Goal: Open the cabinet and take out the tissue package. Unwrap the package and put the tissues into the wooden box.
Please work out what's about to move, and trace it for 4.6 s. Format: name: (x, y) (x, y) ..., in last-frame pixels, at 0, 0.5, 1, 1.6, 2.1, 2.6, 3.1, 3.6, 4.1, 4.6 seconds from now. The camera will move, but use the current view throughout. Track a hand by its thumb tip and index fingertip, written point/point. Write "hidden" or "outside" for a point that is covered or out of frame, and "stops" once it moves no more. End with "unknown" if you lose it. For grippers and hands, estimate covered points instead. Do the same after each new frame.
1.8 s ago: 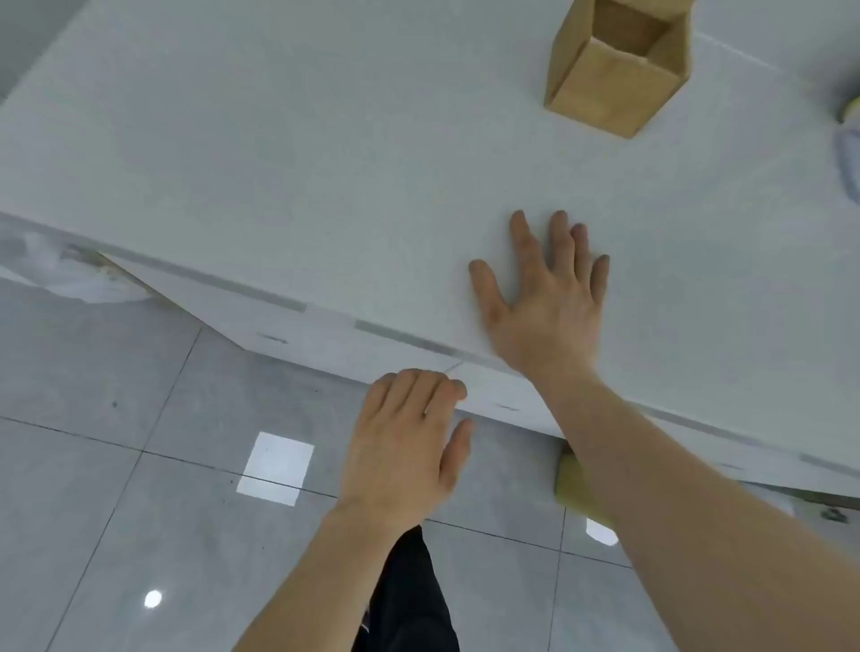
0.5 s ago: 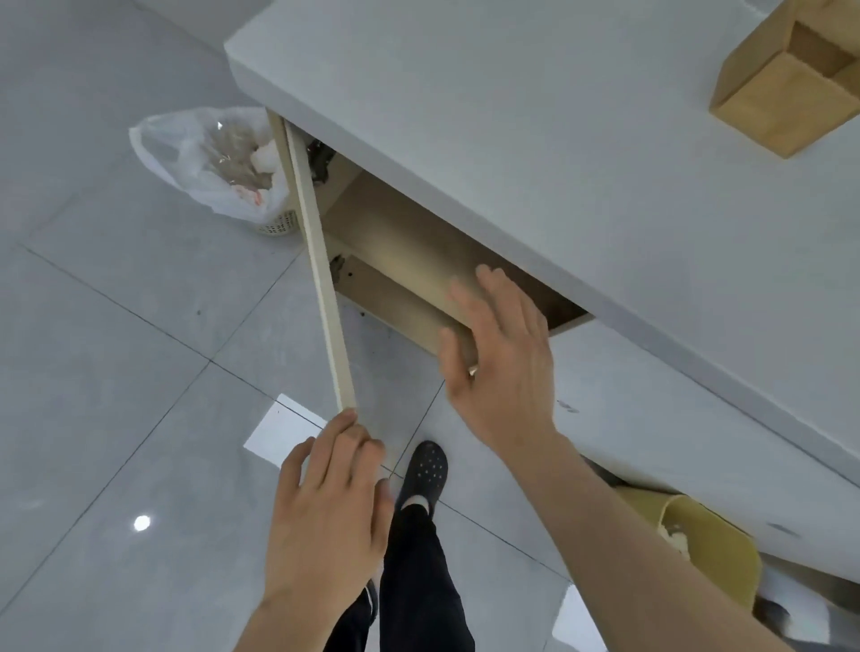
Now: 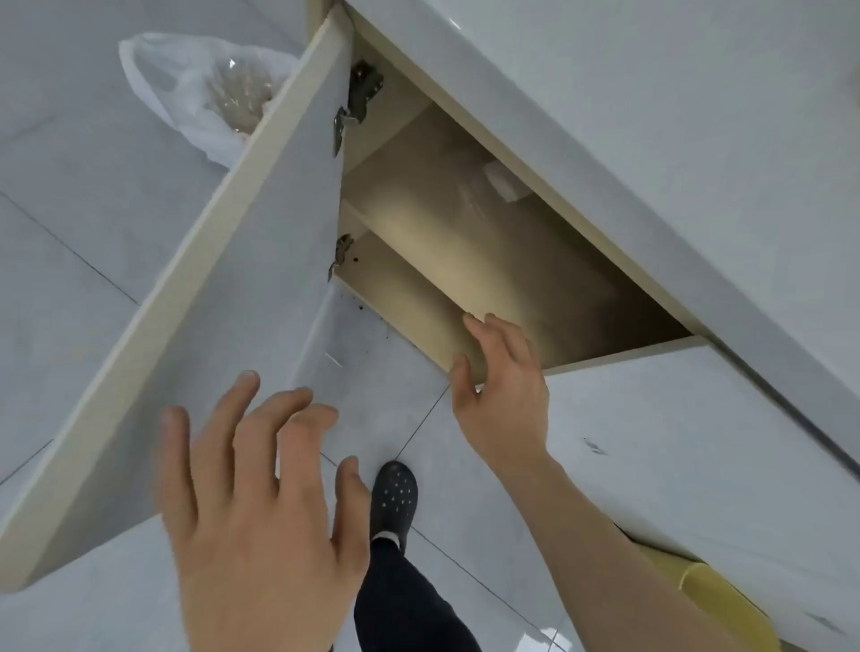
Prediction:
white cabinet door: (202, 323) (202, 323) (202, 323) (202, 323) (202, 323) (202, 323) (202, 323) (98, 169) (261, 214) (481, 204)
clear plastic zip bag: (494, 191) (494, 191) (494, 191) (472, 257) (565, 347) hidden hidden outside outside outside
stack of white tissues: (508, 179) (508, 179) (508, 179) (479, 244) (567, 362) hidden hidden outside outside outside
left hand: (329, 460)/(308, 429) (432, 277)/(426, 242) (471, 214)/(479, 172) (432, 317)/(437, 289) (518, 290)/(516, 303) unknown
right hand: (461, 357)/(468, 320) (495, 262)/(504, 237) (477, 218)/(487, 200) (479, 295)/(477, 291) (595, 288)/(589, 294) unknown

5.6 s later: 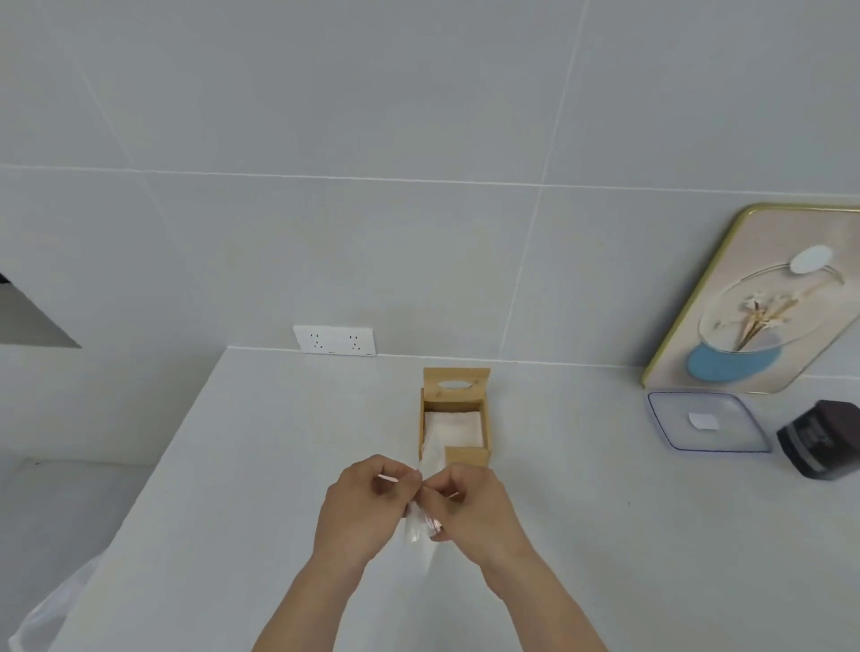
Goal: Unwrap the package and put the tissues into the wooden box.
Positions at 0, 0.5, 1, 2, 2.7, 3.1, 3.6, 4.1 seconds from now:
clear plastic zip bag: (425, 518) (399, 450) (376, 411) (390, 430) (434, 391) (413, 371) stops
stack of white tissues: (423, 524) (391, 452) (357, 406) (384, 430) (429, 405) (385, 382) (384, 377) (386, 374)
left hand: (417, 473)/(420, 480) (375, 425)/(381, 438) (345, 415)/(338, 428) (373, 413)/(357, 415) (367, 356)/(378, 375) (382, 376)/(385, 382) (367, 356)/(347, 349) (384, 363)/(374, 353)
right hand: (419, 492)/(418, 506) (394, 428)/(398, 441) (365, 418)/(350, 424) (404, 404)/(403, 422) (459, 373)/(452, 372) (453, 360)/(466, 353) (435, 393)/(424, 390) (410, 380)/(411, 382)

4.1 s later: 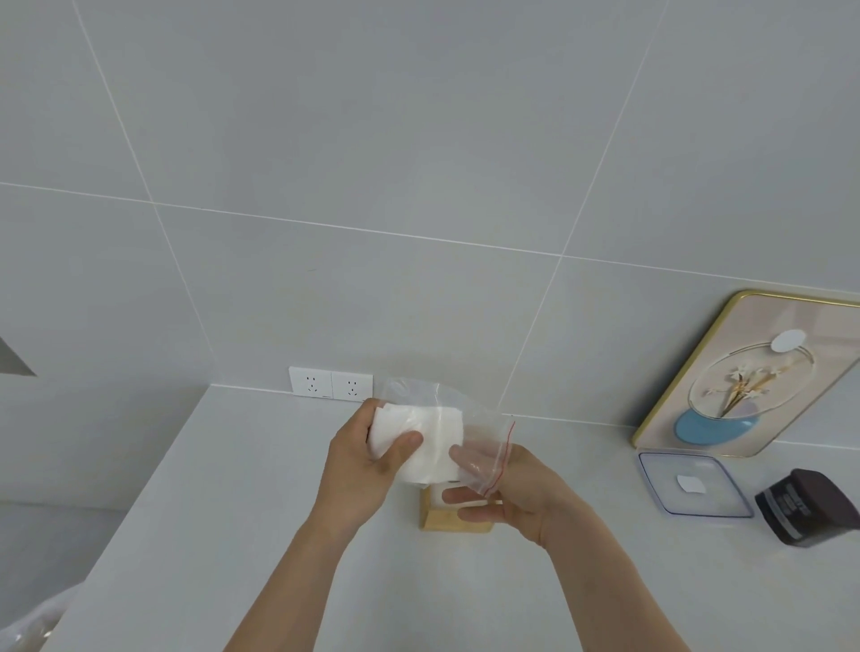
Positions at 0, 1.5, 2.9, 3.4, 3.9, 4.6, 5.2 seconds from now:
clear plastic zip bag: (443, 436) (317, 537) (307, 537) stops
stack of white tissues: (418, 442) (415, 479) (469, 497) (471, 494) (469, 498) (465, 506) (462, 505)
left hand: (419, 432)/(405, 419) (326, 475)/(320, 489) (442, 493)/(426, 475) (440, 491)/(431, 475) (438, 511)/(445, 485) (437, 513)/(442, 492) (436, 498)/(439, 478)
right hand: (444, 450)/(441, 450) (443, 477)/(438, 475) (501, 512)/(509, 494) (501, 515)/(503, 510) (497, 518)/(494, 493) (485, 542)/(482, 514) (482, 508)/(490, 492)

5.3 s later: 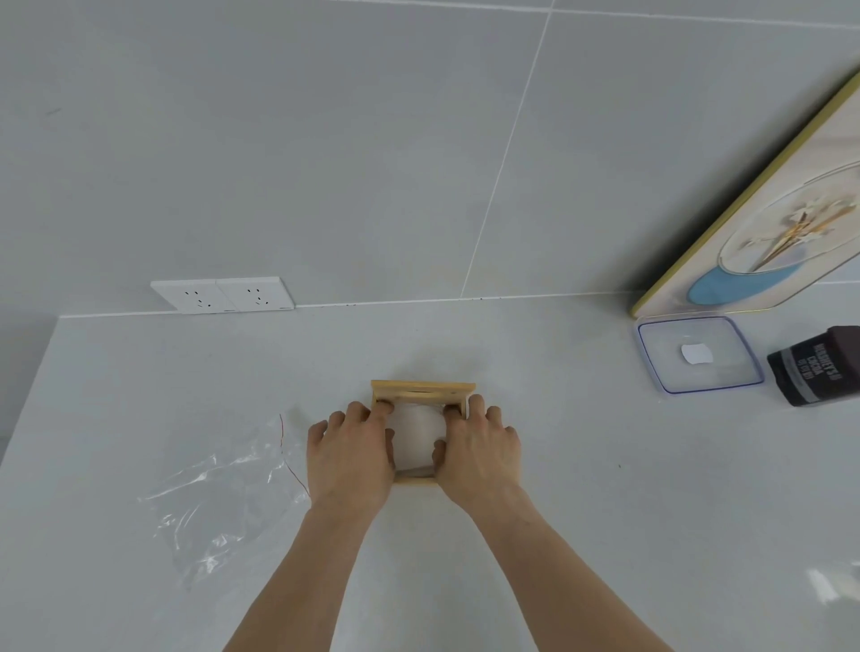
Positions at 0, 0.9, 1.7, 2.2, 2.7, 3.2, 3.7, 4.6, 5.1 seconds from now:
stack of white tissues: (417, 437) (438, 443) (439, 448) (437, 444) (431, 437) (424, 434) stops
left hand: (384, 428)/(386, 404) (433, 453)/(448, 432) (439, 444)/(443, 439) (439, 445)/(441, 434) (449, 467)/(423, 433) (425, 468)/(398, 459) (420, 474)/(394, 479) (382, 452)/(409, 424) (382, 460)/(404, 451)
right hand: (441, 438)/(453, 419) (453, 436)/(459, 408) (457, 438)/(464, 409) (460, 435)/(465, 407) (460, 436)/(462, 404) (459, 438)/(457, 419) (457, 422)/(450, 409) (448, 453)/(434, 422) (447, 444)/(435, 427)

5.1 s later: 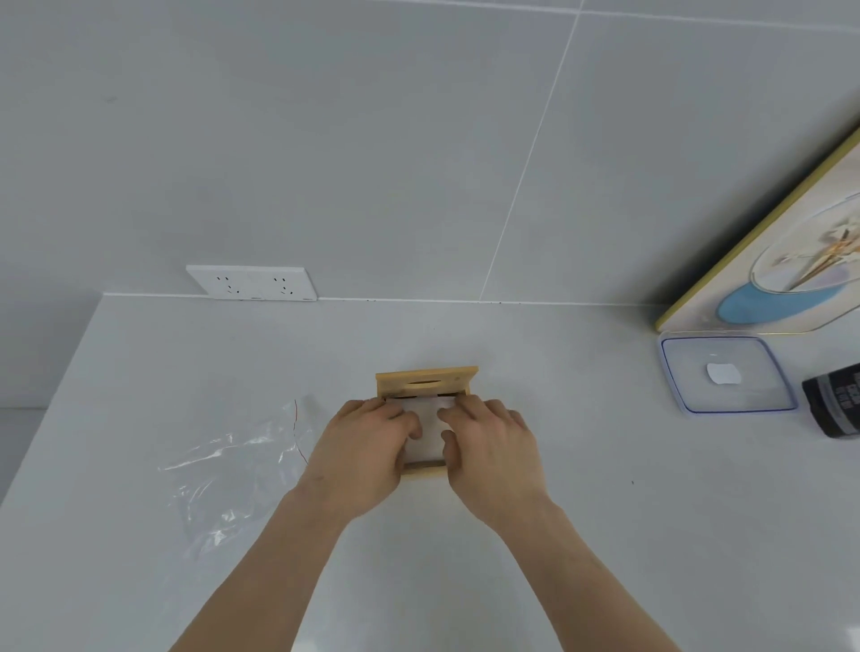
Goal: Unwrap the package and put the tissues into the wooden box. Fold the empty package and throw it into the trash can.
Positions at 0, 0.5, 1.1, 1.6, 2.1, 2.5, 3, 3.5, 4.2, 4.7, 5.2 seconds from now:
clear plastic zip bag: (239, 473) (239, 473) (219, 500) (164, 520) (37, 482) outside outside outside outside (93, 456) (89, 463)
stack of white tissues: (426, 430) (402, 445) (402, 445) (402, 445) (402, 445) (402, 445) (402, 445) (402, 445) (402, 445) (402, 445) hidden
left hand: (388, 450)/(410, 444) (244, 431)/(251, 411) (196, 505)/(192, 453) (170, 471)/(185, 465) (80, 410)/(89, 448) outside outside outside outside (68, 380)/(34, 350) (100, 441)/(52, 383)
right hand: (454, 440)/(443, 423) (386, 465)/(383, 483) (259, 533)/(300, 517) (230, 505)/(233, 513) (181, 454)/(163, 468) (161, 425)/(132, 444) outside/(48, 428) outside (188, 469)/(158, 426) (309, 424)/(276, 427) (246, 385)/(242, 381)

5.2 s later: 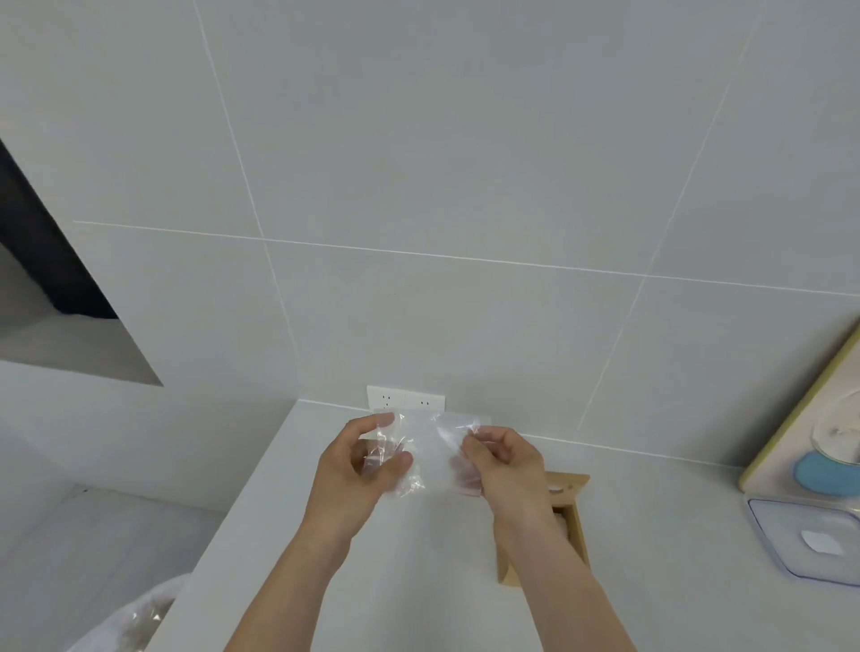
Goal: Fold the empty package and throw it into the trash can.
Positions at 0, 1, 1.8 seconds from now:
clear plastic zip bag: (427, 454) (77, 526) (87, 617)
left hand: (410, 454)/(398, 420) (37, 547)/(7, 549) (57, 631)/(62, 632)
right hand: (465, 444)/(467, 440) (124, 510)/(134, 512) (100, 601)/(133, 586)

